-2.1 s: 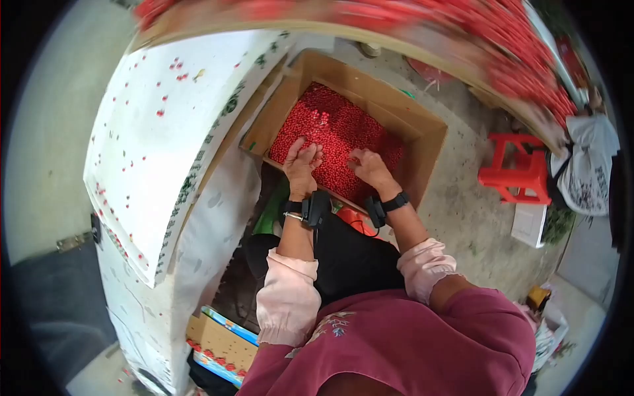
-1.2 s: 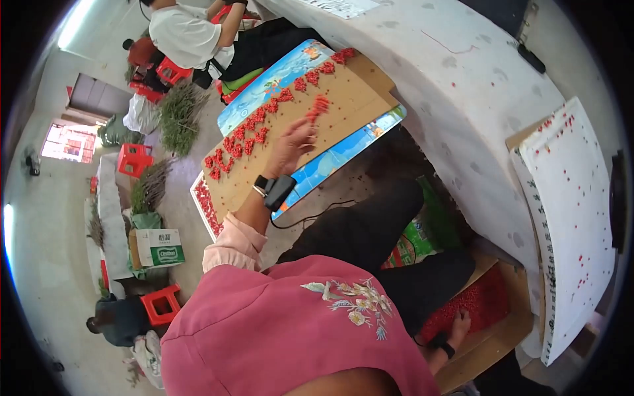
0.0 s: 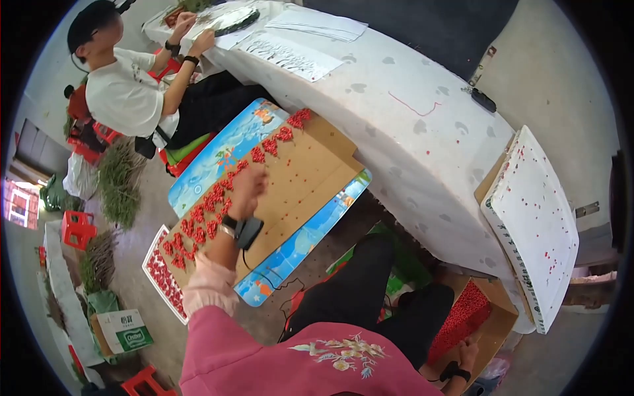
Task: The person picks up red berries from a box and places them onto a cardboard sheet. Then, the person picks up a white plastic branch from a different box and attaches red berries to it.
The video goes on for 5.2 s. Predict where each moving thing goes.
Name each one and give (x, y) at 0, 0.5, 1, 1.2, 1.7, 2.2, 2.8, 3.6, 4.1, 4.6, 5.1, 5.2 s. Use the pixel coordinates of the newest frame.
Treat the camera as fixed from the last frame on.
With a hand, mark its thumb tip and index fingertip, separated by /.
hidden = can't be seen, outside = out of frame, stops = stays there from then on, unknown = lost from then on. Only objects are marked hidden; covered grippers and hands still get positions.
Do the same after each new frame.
white plastic sprig with red berries: hidden hidden hidden hidden (479, 314) (463, 311) (469, 311) (467, 309) (473, 312) stops
loose red berries: (464, 315) (464, 315) (464, 315) (464, 315) (464, 315) (468, 326) (444, 335) (437, 333) (419, 331) (412, 337) (466, 323) (443, 340)
left hand: (261, 167)/(263, 170) (288, 65)/(286, 63) (319, 57)/(322, 59) (467, 178)/(465, 182) (473, 317)/(471, 318) (461, 310)/(458, 311) (464, 311)/(463, 309) (461, 310)/(461, 308) (467, 313)/(468, 310) stops
right hand: (463, 342)/(465, 341) (471, 343)/(474, 341) (456, 355)/(459, 352) (448, 348)/(448, 348) (482, 328)/(481, 326) (487, 327)/(484, 323) (456, 343)/(455, 343) (449, 338)/(446, 333) (431, 340)/(427, 338) (428, 345)/(423, 342) (475, 337)/(474, 332) (455, 347)/(450, 345)

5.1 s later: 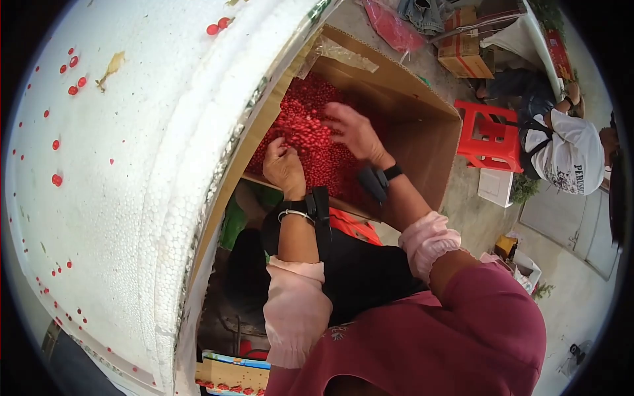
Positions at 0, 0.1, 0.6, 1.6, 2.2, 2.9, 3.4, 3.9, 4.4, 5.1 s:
loose red berries: (311, 129) (345, 133) (320, 117) (330, 112) (324, 99) (309, 108) (337, 135) (317, 114) (340, 155) (317, 109)
left hand: (293, 147)/(282, 141) (294, 146)/(282, 139) (296, 142)/(276, 134) (295, 143)/(277, 131) (301, 141)/(285, 129) (303, 141)/(287, 128) (298, 139)/(279, 131) (304, 143)/(284, 129) (301, 142)/(276, 130) (306, 146)/(285, 132)
right hand: (342, 116)/(331, 111) (358, 119)/(354, 120) (336, 107)/(326, 101) (346, 98)/(330, 96) (345, 77)/(326, 81) (323, 95)/(304, 94) (343, 116)/(336, 116) (328, 99)/(314, 93) (343, 140)/(339, 144) (332, 103)/(324, 94)

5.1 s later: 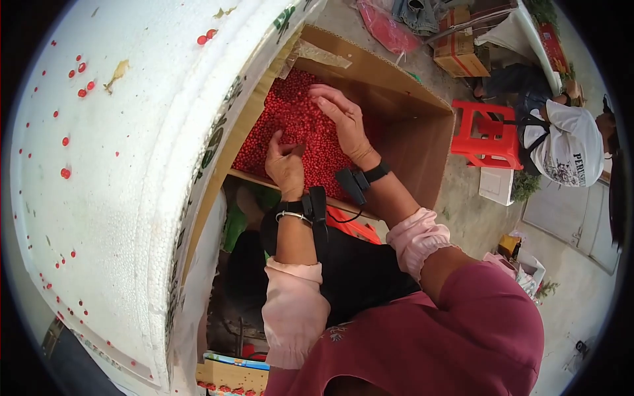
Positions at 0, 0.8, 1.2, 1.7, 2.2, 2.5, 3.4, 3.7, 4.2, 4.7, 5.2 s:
white plastic sprig with red berries: (298, 126) (335, 135) (363, 155) outside outside (276, 393) hidden hidden hidden hidden hidden
loose red berries: (312, 111) (311, 139) stops
left hand: (302, 146)/(281, 133) (335, 170)/(309, 148) (362, 193)/(337, 169) outside outside (280, 388)/(279, 388) outside outside outside outside (349, 243)/(353, 238)
right hand: (323, 103)/(316, 95) (405, 184)/(404, 165) (404, 185)/(402, 169) (396, 192)/(391, 177) (402, 184)/(398, 173) (412, 205)/(407, 190) (379, 245)/(370, 234) (388, 246)/(383, 232) (434, 250)/(435, 231) (432, 225)/(430, 206) (365, 127)/(365, 114)

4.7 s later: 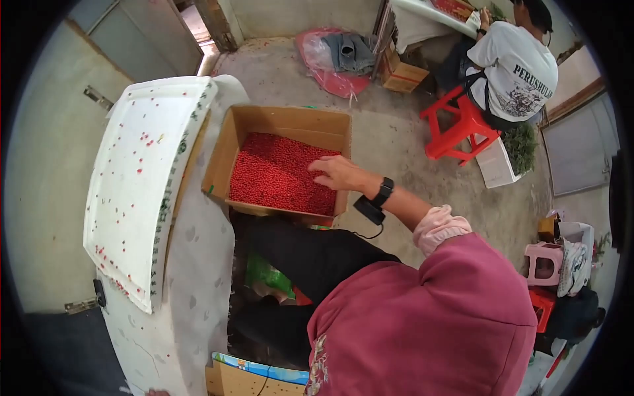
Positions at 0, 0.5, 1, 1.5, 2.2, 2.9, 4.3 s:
loose red berries: (282, 174) (282, 174) (282, 174) (262, 167) (306, 167) (258, 161) (317, 190)
left hand: outside/(150, 395) (251, 193)/(256, 192) (252, 183)/(255, 183) (251, 184)/(255, 185) (255, 181)/(258, 182) stops
right hand: (319, 179)/(313, 168) (282, 148)/(283, 141) (302, 152)/(309, 149) (262, 150)/(260, 148) (304, 150)/(305, 152) (251, 153)/(250, 153) (312, 176)/(315, 180)

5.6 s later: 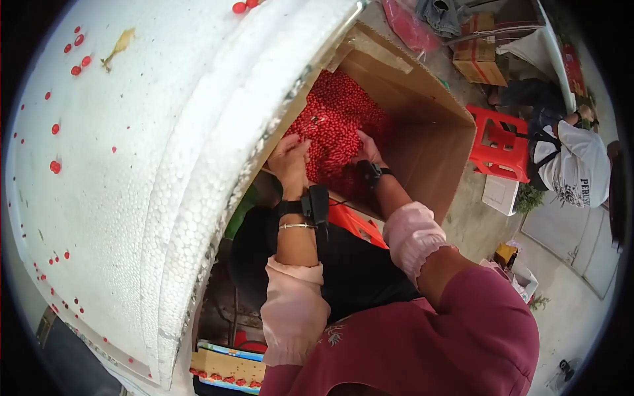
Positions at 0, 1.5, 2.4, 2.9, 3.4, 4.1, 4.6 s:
loose red berries: (345, 145) (318, 112) (325, 116) (348, 143) (354, 152) (330, 120) (330, 115)
left hand: (307, 140)/(300, 136) (293, 141)/(288, 139) (295, 137)/(291, 135) (301, 135)/(300, 135) (307, 132)/(307, 131) (301, 133)/(299, 131) (310, 130)/(311, 129)
right hand: (354, 129)/(342, 130) (346, 86)/(336, 81) (338, 106)/(330, 97) (355, 130)/(341, 132) (363, 142)/(368, 139) (332, 115)/(327, 110) (340, 105)/(334, 96)

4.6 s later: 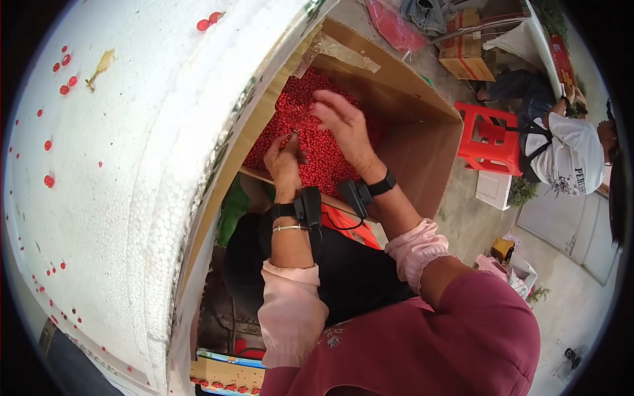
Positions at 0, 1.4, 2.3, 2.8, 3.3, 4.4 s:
white plastic sprig with red berries: (300, 118) (303, 117) (310, 126) (306, 124) (303, 126) (300, 128)
loose red berries: (313, 119) (319, 89) (312, 105) (331, 160) (336, 111) (314, 134)
left hand: (295, 136)/(296, 135) (294, 133)/(296, 133) (293, 138)/(288, 131) (289, 136)/(271, 127) stops
right hand: (322, 108)/(316, 100) (340, 71)/(324, 73) (328, 94)/(311, 86) (337, 144)/(330, 148) (356, 90)/(339, 93) (341, 115)/(339, 106)

